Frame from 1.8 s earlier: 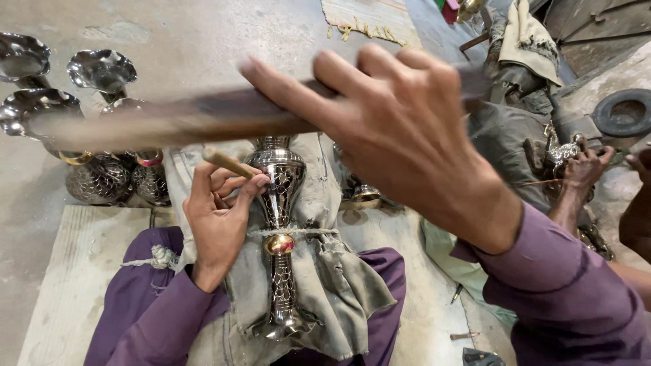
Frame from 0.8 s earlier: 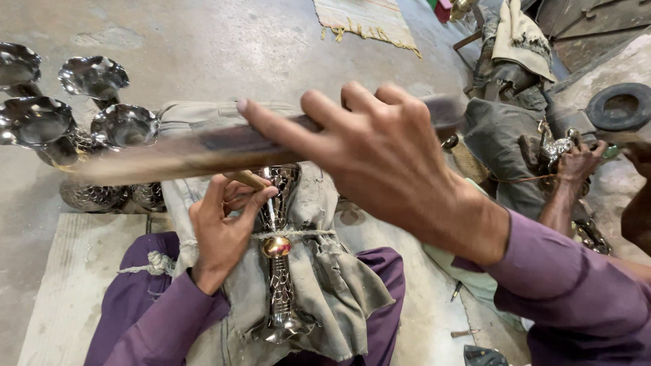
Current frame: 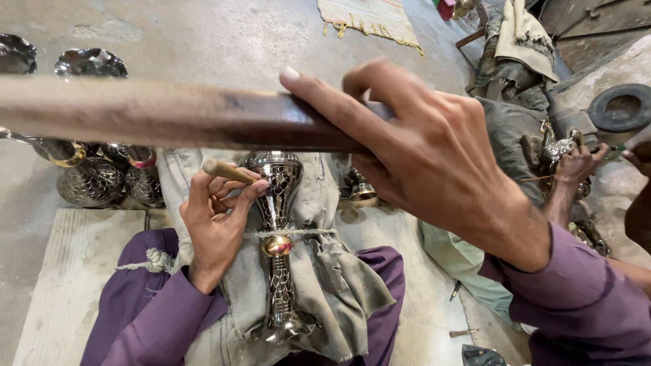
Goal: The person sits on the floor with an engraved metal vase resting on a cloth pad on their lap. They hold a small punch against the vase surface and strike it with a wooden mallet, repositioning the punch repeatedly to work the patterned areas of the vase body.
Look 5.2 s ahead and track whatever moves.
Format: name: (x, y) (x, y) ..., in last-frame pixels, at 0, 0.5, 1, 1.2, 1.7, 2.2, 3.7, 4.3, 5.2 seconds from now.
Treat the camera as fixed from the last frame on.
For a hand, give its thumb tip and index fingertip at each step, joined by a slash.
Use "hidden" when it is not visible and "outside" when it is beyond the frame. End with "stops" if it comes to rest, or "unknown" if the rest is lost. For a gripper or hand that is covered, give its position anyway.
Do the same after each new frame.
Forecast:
long wooden mallet stick: (229, 119) (245, 114) (307, 107) (333, 140) (420, 213) (395, 170) (309, 116) (276, 78) (372, 99)
small engraving punch: (236, 175) (245, 170) (264, 167) (283, 172) (306, 189) (274, 171) (265, 164) (248, 169) (284, 176)
left hand: (258, 185)/(231, 162) (257, 182)/(240, 154) (265, 181)/(261, 147) (274, 189)/(283, 154) (281, 187)/(319, 175) (271, 185)/(286, 158) (261, 182)/(262, 144) (257, 183)/(242, 152) (278, 189)/(290, 157)
right hand: (347, 145)/(303, 86) (334, 134)/(297, 84) (377, 149)/(361, 90) (392, 173)/(381, 121) (397, 215)/(411, 188) (402, 210)/(412, 178) (382, 137)/(360, 86) (351, 119)/(325, 68) (382, 174)/(401, 131)

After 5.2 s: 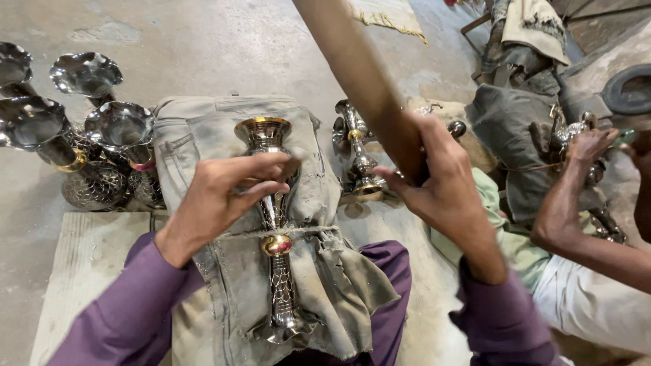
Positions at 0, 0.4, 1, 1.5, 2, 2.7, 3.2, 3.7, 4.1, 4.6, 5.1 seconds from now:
long wooden mallet stick: (371, 91) (347, 186) (403, 216) (341, 169) (322, 137) (330, 141) (351, 154) (363, 178) (343, 161) (324, 124) (287, 117)
small engraving punch: (285, 173) (312, 189) (310, 196) (257, 172) (249, 179) (279, 171) (303, 178) (300, 189) (235, 166) (241, 176) (230, 171)
left hand: (279, 187)/(290, 154) (284, 194)/(319, 183) (284, 199)/(313, 189) (263, 183)/(251, 146) (260, 187)/(239, 165) (271, 190)/(272, 152) (289, 197)/(305, 164) (275, 199)/(302, 181) (252, 183)/(232, 155) (254, 187)/(235, 164) (253, 189)/(229, 166)
right hand: (384, 167)/(402, 123) (375, 227)/(372, 199) (383, 224)/(399, 215) (391, 208)/(375, 166) (385, 114)/(328, 101) (391, 148)/(361, 115) (402, 187)/(403, 156) (394, 202)/(397, 180) (389, 191)/(367, 145) (354, 112)/(305, 95) (290, 109)/(252, 87)

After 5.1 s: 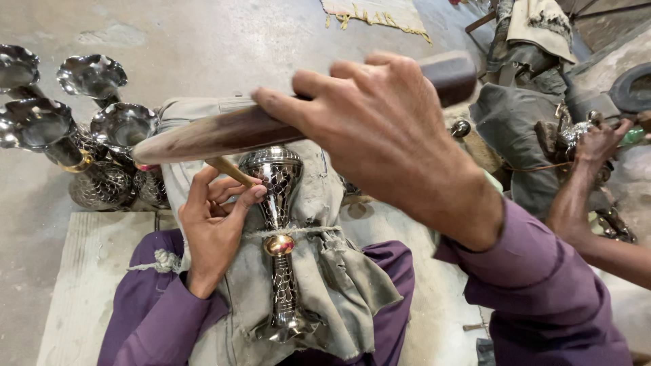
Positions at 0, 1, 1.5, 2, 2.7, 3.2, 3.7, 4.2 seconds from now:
long wooden mallet stick: (290, 118) (364, 165) (373, 204) (355, 166) (323, 144) (322, 139) (332, 149) (384, 200)
small engraving punch: (234, 172) (315, 192) (311, 194) (281, 178) (244, 184) (251, 172) (289, 174) (315, 192)
left hand: (257, 189)/(233, 166) (289, 204)/(317, 184) (286, 200)/(317, 184) (277, 196)/(289, 160) (257, 194)/(232, 170) (259, 190)/(245, 159) (276, 190)/(286, 156) (296, 208)/(321, 182)
right hand: (294, 109)/(256, 87) (372, 210)/(384, 184) (374, 220)/(386, 211) (385, 209)/(386, 177) (370, 136)/(334, 103) (364, 140)/(343, 104) (389, 175)/(382, 136) (387, 225)/(401, 199)

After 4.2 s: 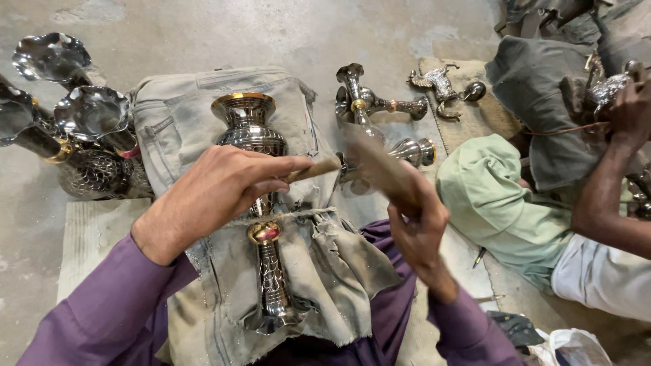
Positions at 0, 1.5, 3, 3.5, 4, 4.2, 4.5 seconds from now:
long wooden mallet stick: (387, 175) (353, 149) (331, 130) (321, 137) (318, 124) (319, 123) (334, 129)
small engraving punch: (308, 172) (311, 165) (243, 160) (243, 171) (244, 158) (248, 152) (262, 152)
left hand: (289, 189)/(314, 160) (288, 180)/(312, 152) (253, 174)/(235, 141) (253, 174)/(232, 150) (253, 173)/(236, 142) (256, 171)/(239, 139) (260, 170)/(254, 134)
right hand: (390, 201)/(404, 174) (378, 198)/(392, 158) (386, 172)/(372, 124) (384, 124)/(354, 92) (363, 120)/(339, 82) (379, 131)/(354, 94) (387, 137)/(370, 101)

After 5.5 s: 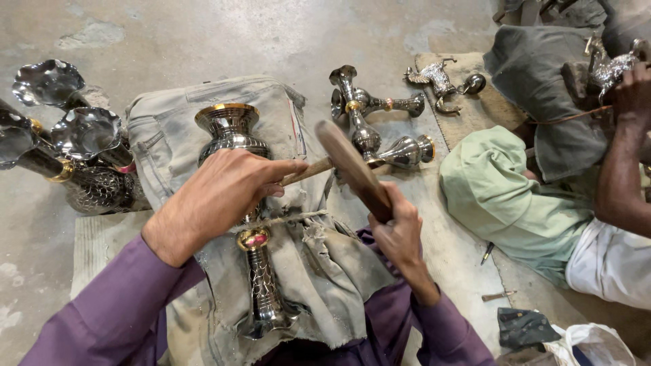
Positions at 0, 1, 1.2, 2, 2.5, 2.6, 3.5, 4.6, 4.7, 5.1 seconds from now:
long wooden mallet stick: (358, 175) (412, 118) (439, 106) (358, 128) (358, 158) (427, 167) (373, 170) (308, 89) (359, 120) (338, 121)
small engraving punch: (305, 172) (286, 162) (289, 163) (272, 157) (297, 165) (302, 170) (299, 165) (237, 153) (229, 147) (226, 155)
left hand: (276, 184)/(308, 158) (271, 183)/(289, 148) (272, 182)/(291, 150) (263, 180)/(264, 142) (273, 185)/(294, 164) (274, 186)/(301, 166) (275, 183)/(295, 160) (246, 163)/(229, 139) (248, 162)/(222, 139) (249, 162)/(218, 145)
right hand: (369, 210)/(374, 189) (379, 201)/(391, 188) (397, 186)/(412, 154) (380, 177)/(396, 130) (393, 189)/(399, 161) (385, 195)/(394, 174) (404, 205)/(404, 177) (391, 116)/(368, 70) (394, 116)/(350, 82) (383, 103)/(316, 78)

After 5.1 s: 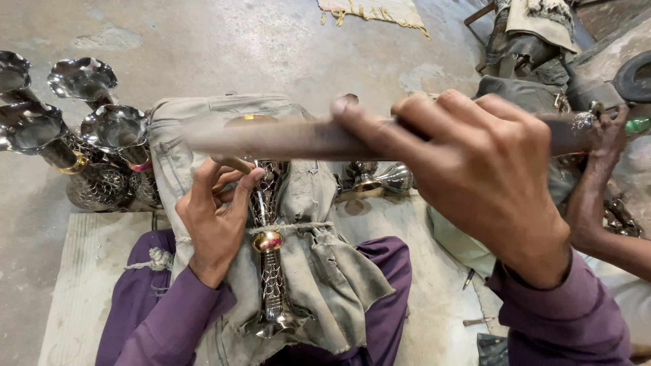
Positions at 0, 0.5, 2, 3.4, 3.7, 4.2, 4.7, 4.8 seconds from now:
long wooden mallet stick: (356, 139) (333, 122) (323, 275) (347, 196) (391, 175) (346, 128) (296, 131) (273, 88)
small engraving punch: (236, 164) (241, 162) (203, 223) (303, 194) (304, 186) (281, 171) (249, 165) (243, 164)
left hand: (257, 172)/(231, 153) (253, 174)/(238, 147) (222, 241)/(204, 212) (270, 191)/(312, 182) (278, 198)/(301, 174) (272, 189)/(276, 156) (257, 185)/(242, 156) (253, 184)/(237, 156)
right hand: (395, 128)/(344, 101) (395, 129)/(368, 100) (325, 307)/(329, 284) (360, 238)/(373, 225) (366, 231)/(381, 217) (378, 193)/(397, 159) (373, 157)/(349, 110) (369, 154)/(348, 100)

